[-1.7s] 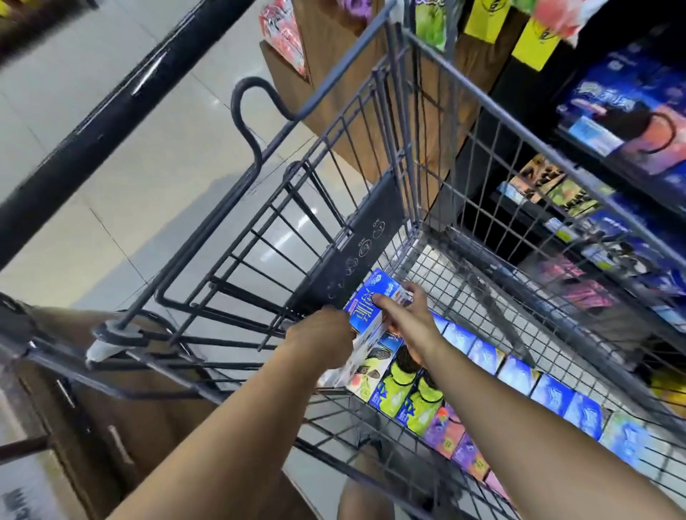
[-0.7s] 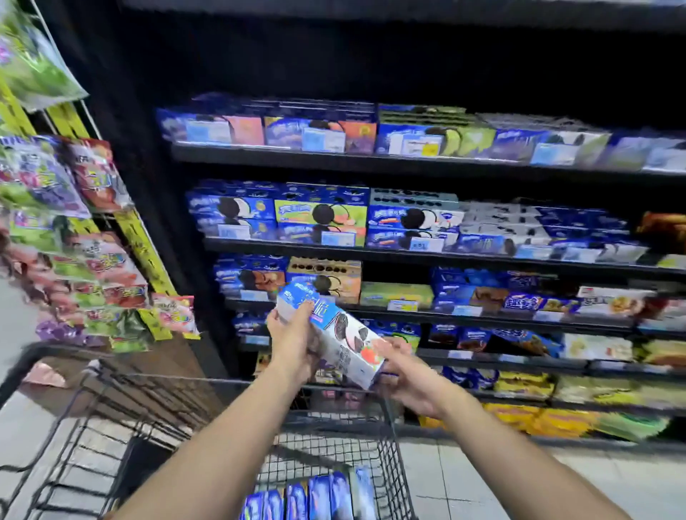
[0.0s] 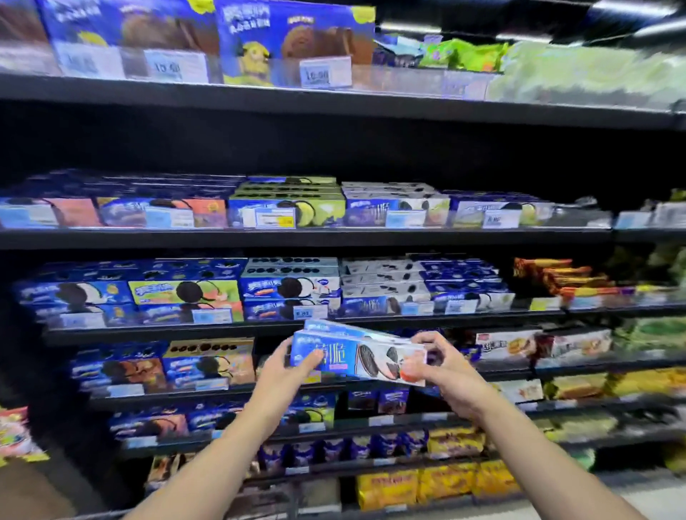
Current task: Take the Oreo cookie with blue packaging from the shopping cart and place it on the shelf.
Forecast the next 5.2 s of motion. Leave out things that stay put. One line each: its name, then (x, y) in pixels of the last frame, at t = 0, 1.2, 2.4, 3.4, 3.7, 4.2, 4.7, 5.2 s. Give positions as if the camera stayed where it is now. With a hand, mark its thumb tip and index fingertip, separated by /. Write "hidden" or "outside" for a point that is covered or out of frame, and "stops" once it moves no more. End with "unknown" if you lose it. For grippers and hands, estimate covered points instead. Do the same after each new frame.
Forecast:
blue and white Oreo Thins boxes: (359, 355) (394, 284) (387, 283) stops
left hand: (324, 350)/(309, 338) (374, 295)/(362, 290) (288, 402)/(290, 399) outside outside outside outside outside
right hand: (404, 377)/(410, 351) (427, 290)/(429, 260) (346, 384)/(351, 390) outside outside outside outside outside

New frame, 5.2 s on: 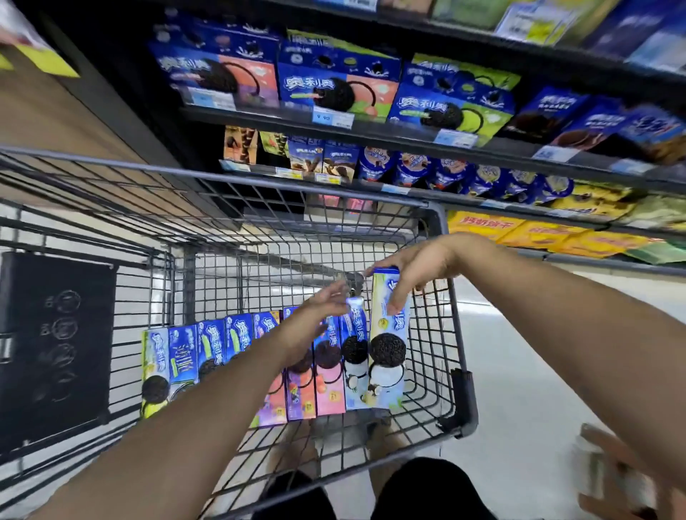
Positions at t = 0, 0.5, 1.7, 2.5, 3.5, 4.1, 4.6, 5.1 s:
light blue Oreo boxes: (388, 339) (463, 259) hidden hidden hidden outside outside outside
left hand: (355, 309)/(352, 284) (444, 224)/(397, 223) unknown
right hand: (394, 313)/(369, 290) (478, 189)/(438, 163) unknown

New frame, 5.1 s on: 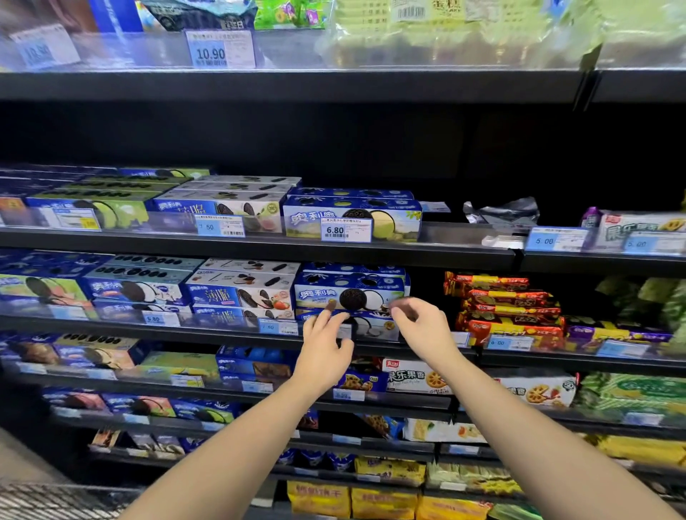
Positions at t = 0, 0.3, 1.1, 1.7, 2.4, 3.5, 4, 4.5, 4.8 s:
light blue Oreo boxes: (349, 297) (352, 291) (357, 278) stops
left hand: (344, 336)/(347, 311) (345, 325)/(343, 312) (355, 311)/(352, 295) (357, 313)/(348, 301) (358, 324)/(343, 313) outside outside outside outside
right hand: (396, 309)/(388, 304) (390, 305)/(384, 297) (384, 306)/(378, 295) (391, 307)/(384, 297) (387, 316)/(385, 308) outside outside outside outside

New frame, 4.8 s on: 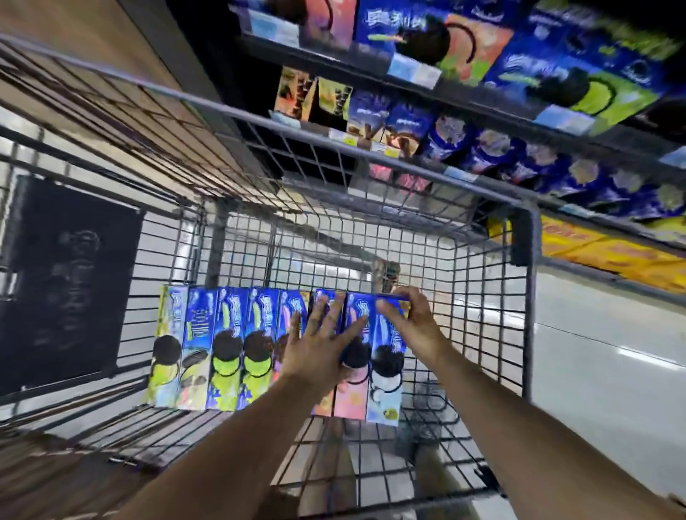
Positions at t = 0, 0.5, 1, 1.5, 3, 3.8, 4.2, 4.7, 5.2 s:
blue and white Oreo boxes: (387, 360) (410, 349) hidden hidden hidden hidden hidden hidden hidden
left hand: (352, 366)/(363, 311) (384, 306)/(369, 290) unknown
right hand: (375, 302)/(386, 298) (390, 350)/(417, 289) unknown

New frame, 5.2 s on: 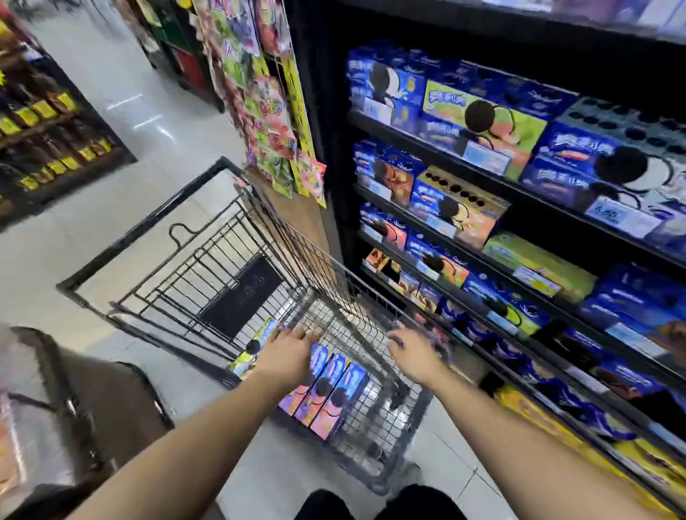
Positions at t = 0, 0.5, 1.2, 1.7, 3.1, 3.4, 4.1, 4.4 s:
blue and pink Oreo boxes: (339, 400) (339, 400) (338, 401) (342, 396) (319, 20) outside outside outside
left hand: (310, 362)/(314, 337) (296, 361)/(307, 362) (314, 397)/(336, 366) (321, 378)/(334, 358) outside/(296, 5) outside outside outside
right hand: (390, 343)/(389, 340) (365, 379)/(364, 385) (338, 384)/(350, 393) (339, 386)/(362, 378) (341, 65)/(392, 44) outside outside outside

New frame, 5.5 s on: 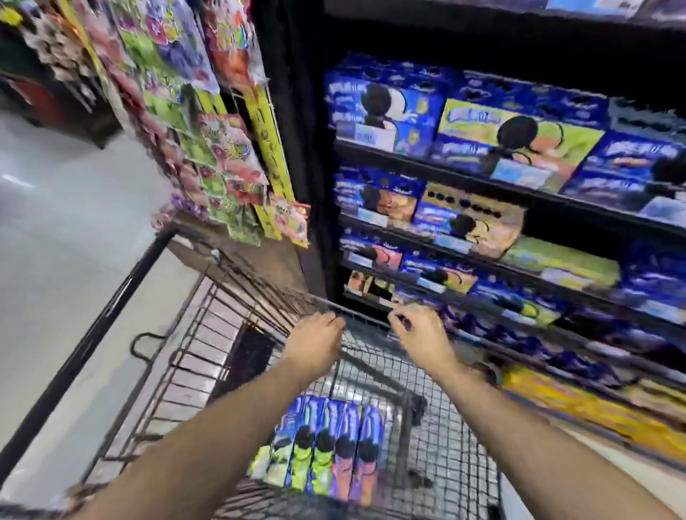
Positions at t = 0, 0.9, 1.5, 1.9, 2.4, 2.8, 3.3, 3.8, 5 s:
blue, purple and orange Oreo boxes: (368, 452) (368, 454) (370, 455) (396, 407) (491, 250) (621, 46) outside outside outside
left hand: (336, 343)/(338, 332) (348, 458)/(352, 409) (344, 454)/(352, 411) (390, 370)/(376, 347) (450, 183)/(442, 188) outside/(496, 20) outside outside (471, 95)/(464, 86)
right hand: (393, 319)/(391, 327) (369, 423)/(379, 416) (367, 447)/(394, 421) (387, 406)/(400, 362) (513, 289)/(507, 246) outside/(674, 105) outside outside (587, 93)/(585, 111)

